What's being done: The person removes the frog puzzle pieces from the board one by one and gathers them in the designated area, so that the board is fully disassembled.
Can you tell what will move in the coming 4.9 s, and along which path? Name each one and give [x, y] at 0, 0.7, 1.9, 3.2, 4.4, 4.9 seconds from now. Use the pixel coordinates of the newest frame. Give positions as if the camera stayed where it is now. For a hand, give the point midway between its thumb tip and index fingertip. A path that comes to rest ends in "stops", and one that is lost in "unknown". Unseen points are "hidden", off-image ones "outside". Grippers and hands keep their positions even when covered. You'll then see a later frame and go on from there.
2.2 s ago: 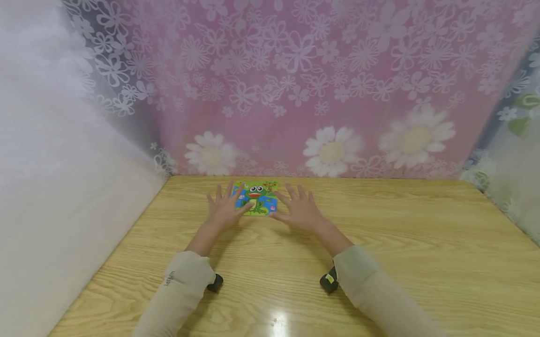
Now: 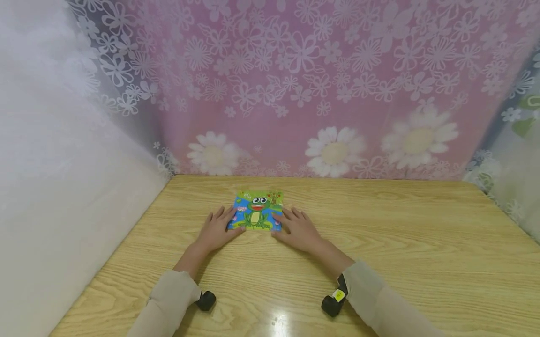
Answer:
frog puzzle board: [256, 211] [260, 221] [264, 233] [267, 250] [268, 254] [268, 255]
green and blue puzzle piece: [244, 198] [244, 198] [244, 198] [244, 198] [244, 198] [252, 235]
left hand: [247, 217] [249, 227] [253, 240] unknown
right hand: [277, 222] [282, 233] unknown

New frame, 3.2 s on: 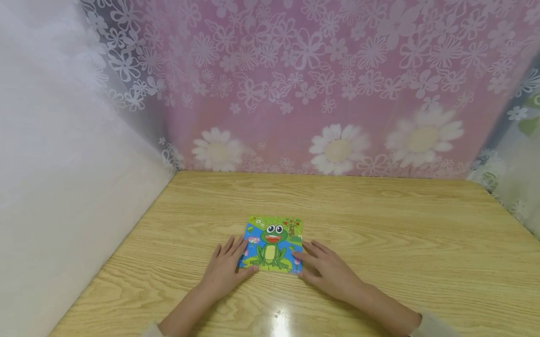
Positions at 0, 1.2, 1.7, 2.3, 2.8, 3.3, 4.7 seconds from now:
right hand: [300, 262] [276, 238] [265, 229] [265, 228] [266, 227] [268, 224] [263, 229]

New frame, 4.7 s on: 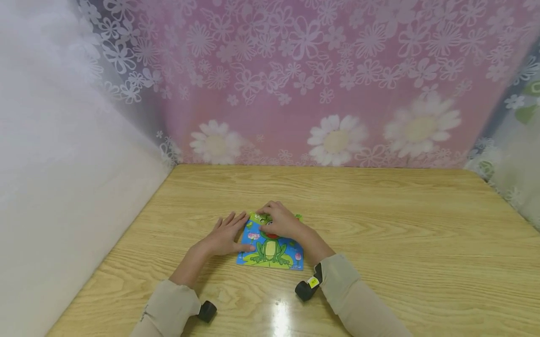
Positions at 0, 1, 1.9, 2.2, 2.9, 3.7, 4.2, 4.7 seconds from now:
green and blue puzzle piece: [261, 221] [271, 219] [299, 220] [308, 220] [322, 222] stops
right hand: [263, 221] [272, 218] [304, 218] [314, 218] [328, 222] stops

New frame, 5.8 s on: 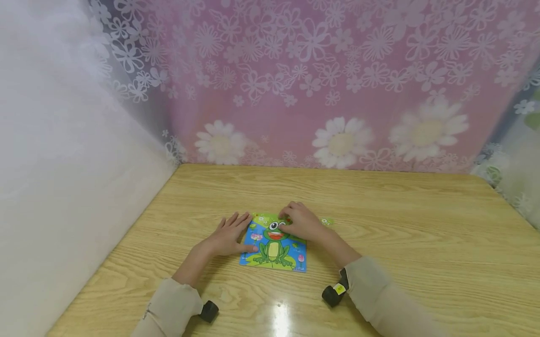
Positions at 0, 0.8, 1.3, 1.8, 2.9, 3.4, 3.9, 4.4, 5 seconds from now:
frog eyes puzzle piece: [276, 224] [276, 223] [278, 223] [278, 223] [301, 223] [321, 223] [342, 222] [350, 224] [351, 227]
right hand: [284, 224] [282, 221] [282, 222] [282, 224] [307, 223] [327, 222] [348, 222] [357, 226] [357, 230]

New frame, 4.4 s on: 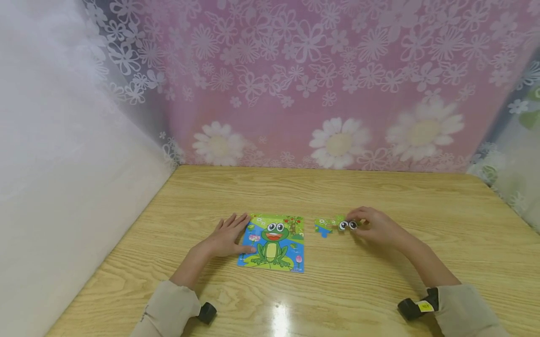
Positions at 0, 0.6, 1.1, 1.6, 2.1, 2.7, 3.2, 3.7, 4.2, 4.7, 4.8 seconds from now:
right hand: [354, 226] [354, 230] [355, 230] [355, 230] [346, 224] [310, 224] [296, 224] stops

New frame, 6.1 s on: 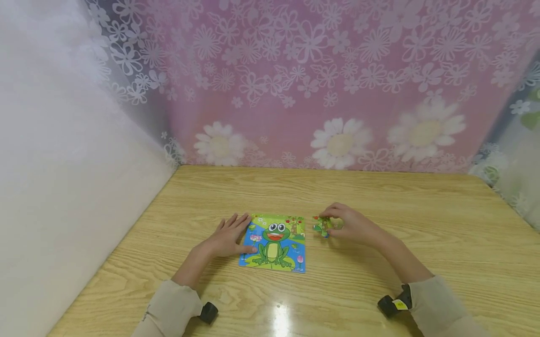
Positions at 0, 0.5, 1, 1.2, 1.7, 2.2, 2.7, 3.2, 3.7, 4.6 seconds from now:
apple tree puzzle piece: [324, 225] [346, 225] [366, 226] [374, 226] stops
right hand: [329, 223] [351, 224] [371, 224] [377, 225] [383, 228] [382, 232] [382, 231] [382, 231] [367, 226] [303, 223]

